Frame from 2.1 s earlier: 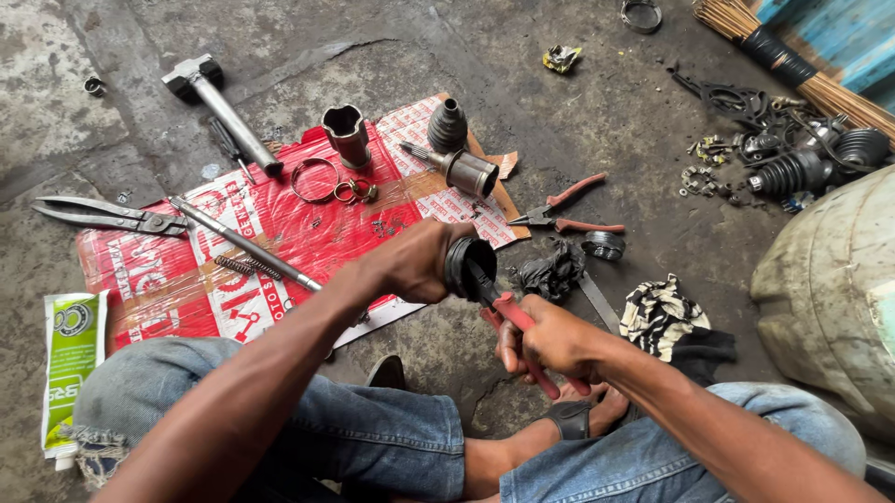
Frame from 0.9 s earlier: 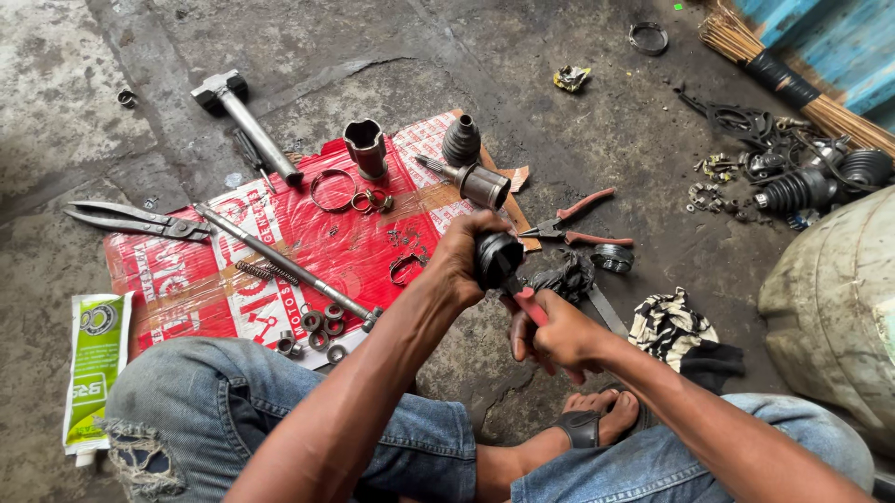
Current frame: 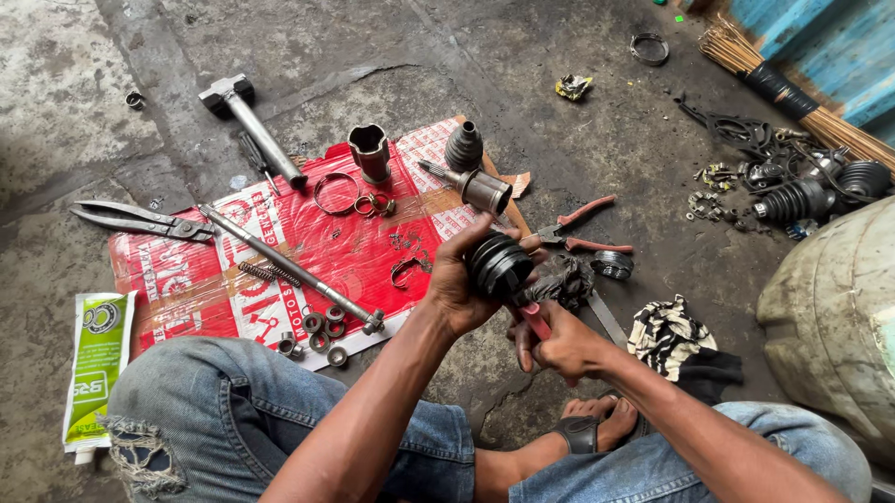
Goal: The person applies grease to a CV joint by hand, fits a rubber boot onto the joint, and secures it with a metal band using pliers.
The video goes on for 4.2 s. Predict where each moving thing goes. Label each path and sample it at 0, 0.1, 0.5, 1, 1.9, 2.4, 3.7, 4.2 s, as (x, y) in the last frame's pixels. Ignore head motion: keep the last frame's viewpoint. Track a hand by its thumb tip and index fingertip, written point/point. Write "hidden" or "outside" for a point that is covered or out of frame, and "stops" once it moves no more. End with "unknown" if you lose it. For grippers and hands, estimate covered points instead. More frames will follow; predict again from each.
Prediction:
black ribbed rubber boot: (499, 267) (497, 272) (491, 279) (496, 280) (511, 296) (511, 302) (477, 288) (478, 299)
red-handled combination pliers: (536, 321) (534, 325) (537, 303) (538, 322) hidden hidden (515, 339) (523, 346)
left hand: (480, 220)/(511, 237) (492, 224)/(509, 232) (497, 244)/(491, 251) (497, 235)/(507, 239) (502, 233)/(518, 252) (490, 246)/(512, 253) (470, 309)/(475, 279) (469, 322)/(493, 268)
right hand: (541, 348)/(521, 333) (536, 350)/(518, 338) (537, 325)/(536, 321) (536, 340)/(533, 336) (537, 324)/(529, 325) (535, 332)/(530, 334) (525, 378)/(515, 374) (538, 392)/(524, 389)

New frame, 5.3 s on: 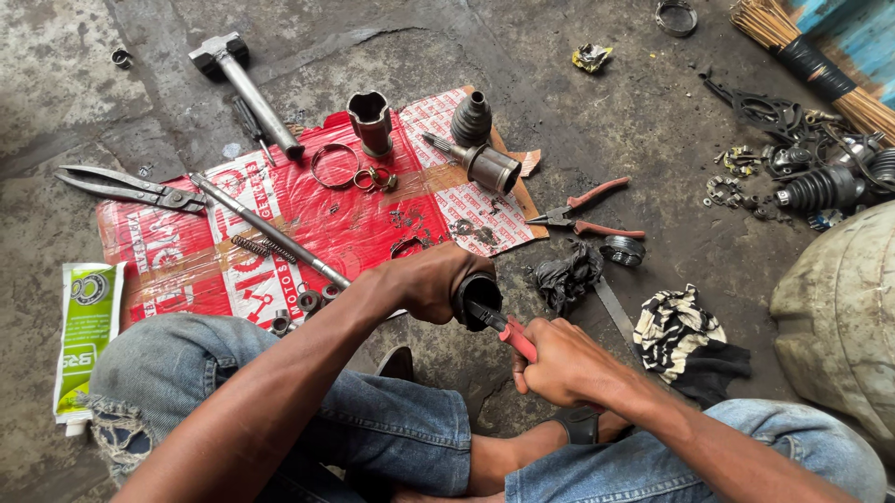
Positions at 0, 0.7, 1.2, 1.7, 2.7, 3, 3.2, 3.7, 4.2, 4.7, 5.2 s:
black ribbed rubber boot: (477, 299) (472, 286) (493, 269) (489, 286) (491, 250) (498, 256) (488, 232) (500, 250) (502, 246) (489, 235) (488, 237)
red-handled combination pliers: (520, 342) (531, 272) (545, 277) (546, 278) (632, 262) (576, 259) (554, 285) (546, 302) (555, 312) (578, 292) (568, 297)
left hand: (455, 314)/(475, 294) (440, 304)/(442, 309) (479, 272)/(509, 238) (462, 303)/(465, 292) (497, 296)/(509, 217) (515, 294)/(514, 229) (514, 277)/(506, 218) (518, 297)/(518, 233) (520, 292)/(514, 230) (508, 266)/(491, 218) (478, 256)/(477, 205)
right hand: (535, 374)/(532, 376) (543, 281)/(565, 280) (537, 292)/(542, 277) (558, 288)/(576, 287) (608, 286)/(593, 261) (564, 286)/(565, 266) (545, 306)/(549, 283) (532, 324)/(533, 308) (554, 335)/(541, 314) (576, 318)/(554, 303) (582, 324)/(548, 314)

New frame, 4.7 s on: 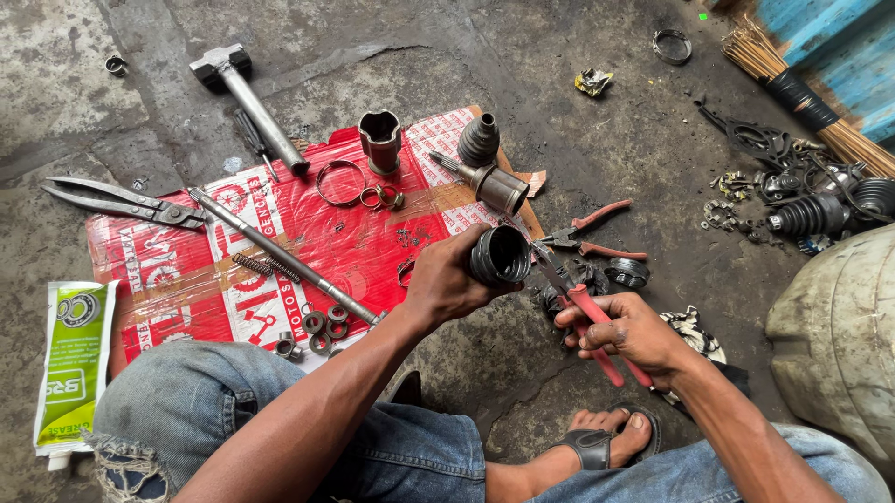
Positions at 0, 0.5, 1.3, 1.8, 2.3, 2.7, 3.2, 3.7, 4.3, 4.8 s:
black ribbed rubber boot: (501, 257) (497, 258) (500, 255) (510, 264) (505, 281) (507, 280) (505, 287) (512, 281) (505, 288) (513, 286)
red-handled combination pliers: (586, 313) (580, 320) (538, 323) (541, 330) (539, 336) (546, 339) (552, 342) (551, 337) (559, 344) (555, 344)
left hand: (521, 289)/(503, 240) (487, 276)/(487, 226) (493, 263)/(488, 222) (501, 280)/(497, 232) (518, 302)/(521, 259) (512, 319)/(526, 260) (479, 294)/(508, 258) (488, 284)/(504, 253) (474, 287)/(505, 262) (486, 290)/(511, 258)
right hand: (585, 339)/(561, 323) (595, 348)/(559, 337) (553, 336)/(514, 314) (547, 350)/(520, 320) (540, 375)/(530, 358) (554, 389)/(542, 377) (566, 389)/(553, 383) (558, 382)/(550, 376) (569, 385)/(564, 384) (562, 379)/(559, 380)

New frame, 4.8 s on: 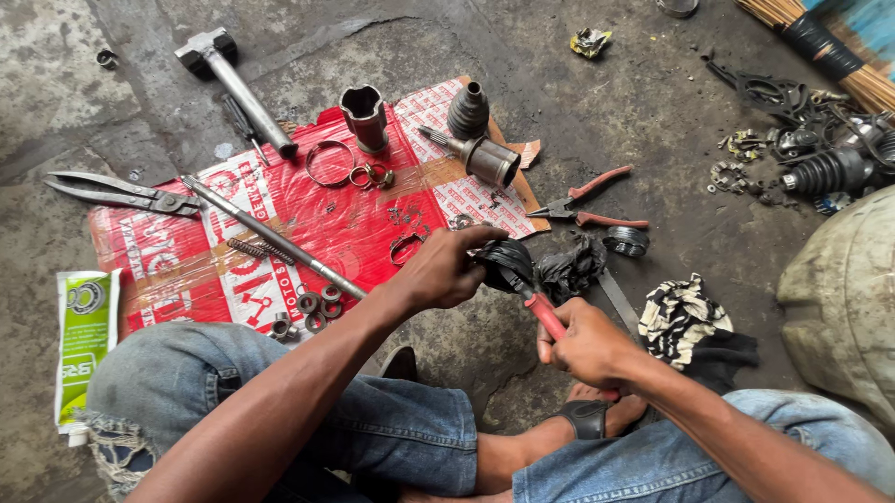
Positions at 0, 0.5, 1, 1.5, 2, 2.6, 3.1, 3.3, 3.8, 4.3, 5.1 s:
black ribbed rubber boot: (505, 264) (507, 256) (508, 258) (503, 258) (504, 265) (504, 267) (491, 260) (491, 260) (491, 250) (487, 270) (465, 254)
red-handled combination pliers: (551, 321) (535, 315) (536, 317) (528, 318) (551, 325) (555, 328) (546, 321) (545, 322) (547, 303) (546, 320) (580, 275)
left hand: (477, 269)/(502, 236) (486, 254)/(495, 226) (483, 253)/(497, 229) (484, 252)/(497, 226) (469, 266)/(501, 233) (472, 271)/(497, 236) (510, 285)/(513, 232) (504, 285)/(509, 239) (491, 269)/(495, 213) (472, 304)/(503, 266) (447, 286)/(477, 233)
right hand: (559, 355)/(556, 357) (535, 347)/(531, 352) (536, 349)/(529, 354) (527, 350)/(521, 352) (556, 364)/(552, 363) (564, 373)/(558, 371) (559, 375)/(550, 363) (559, 377)/(550, 363) (556, 348)/(545, 340) (553, 352)/(556, 356) (614, 302)/(583, 283)

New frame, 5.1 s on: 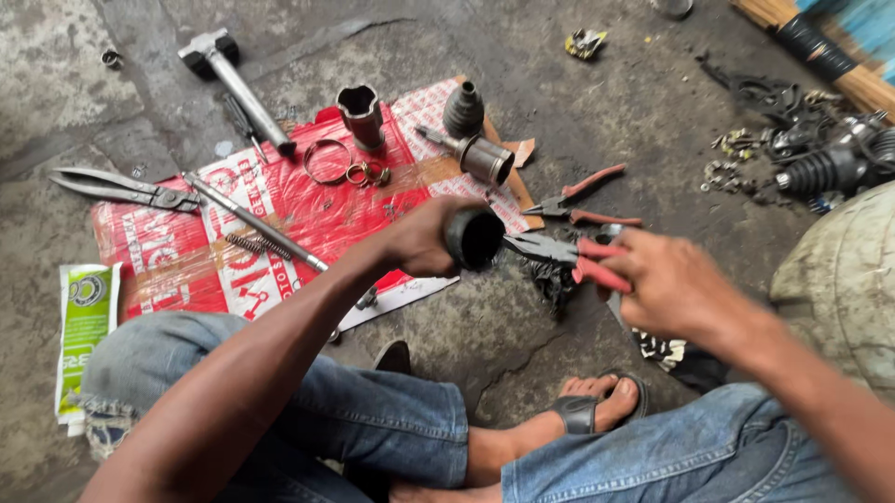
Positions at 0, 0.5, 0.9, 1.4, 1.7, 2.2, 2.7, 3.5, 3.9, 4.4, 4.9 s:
black ribbed rubber boot: (474, 236) (501, 243) (503, 232) (500, 245) (510, 259) (512, 266) (522, 270) (517, 260) (518, 247) (502, 312) (510, 255)
red-handled combination pliers: (587, 260) (580, 297) (594, 285) (583, 295) (573, 308) (574, 314) (572, 323) (566, 312) (552, 306) (561, 336) (568, 284)
left hand: (456, 267)/(487, 216) (498, 262)/(517, 214) (507, 277)/(513, 206) (494, 277)/(521, 229) (504, 281)/(529, 248) (499, 286)/(530, 254) (508, 298)/(533, 254) (517, 284)/(528, 240) (524, 264)/(522, 202) (475, 327)/(504, 310) (479, 271)/(534, 226)
right hand: (620, 287)/(590, 268) (590, 333)/(561, 315) (589, 323)/(569, 308) (582, 335)/(562, 324) (577, 341)/(554, 335) (575, 341)/(549, 339) (571, 355)/(540, 344) (553, 332)/(547, 311) (564, 357)/(532, 322) (596, 355)/(563, 309) (588, 302)/(567, 255)

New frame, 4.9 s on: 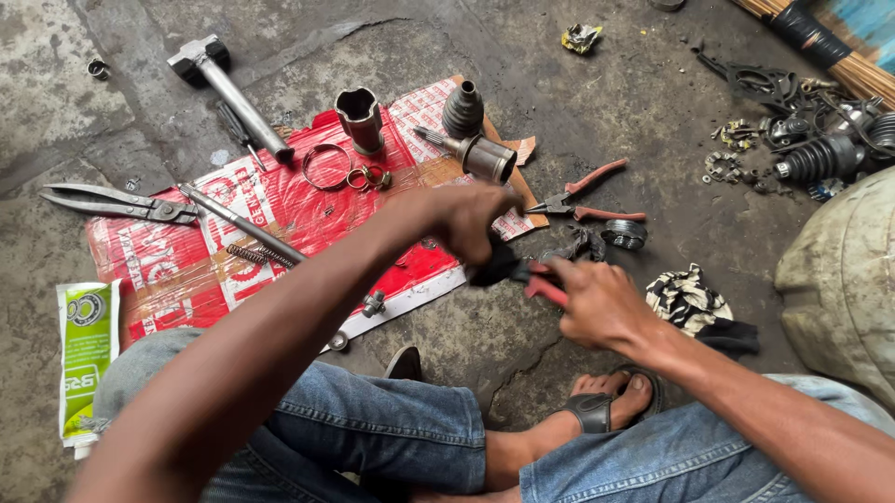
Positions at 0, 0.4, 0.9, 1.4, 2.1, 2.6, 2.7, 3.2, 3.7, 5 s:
black ribbed rubber boot: (492, 261) (471, 318) (509, 261) (463, 194) (497, 247) (505, 259) (503, 258) (460, 208) (440, 220) (138, 177)
red-handled combination pliers: (551, 285) (528, 320) (561, 279) (575, 242) (603, 226) (602, 226) (602, 226) (582, 249) (518, 306) hidden
left hand: (463, 280)/(514, 232) (444, 346)/(475, 327) (474, 296)/(529, 245) (470, 243)/(480, 181) (520, 295)/(523, 229) (516, 284)/(526, 233) (513, 280)/(524, 235) (473, 225)/(468, 187) (447, 242)/(444, 204) (182, 184)/(138, 182)
right hand: (571, 301)/(547, 257) (551, 332)/(513, 306) (574, 302)/(539, 267) (583, 245)/(571, 222) (642, 247)/(627, 231) (642, 243)/(617, 222) (643, 244)/(618, 222) (624, 272)/(594, 248) (535, 338)/(522, 298) (232, 178)/(234, 182)

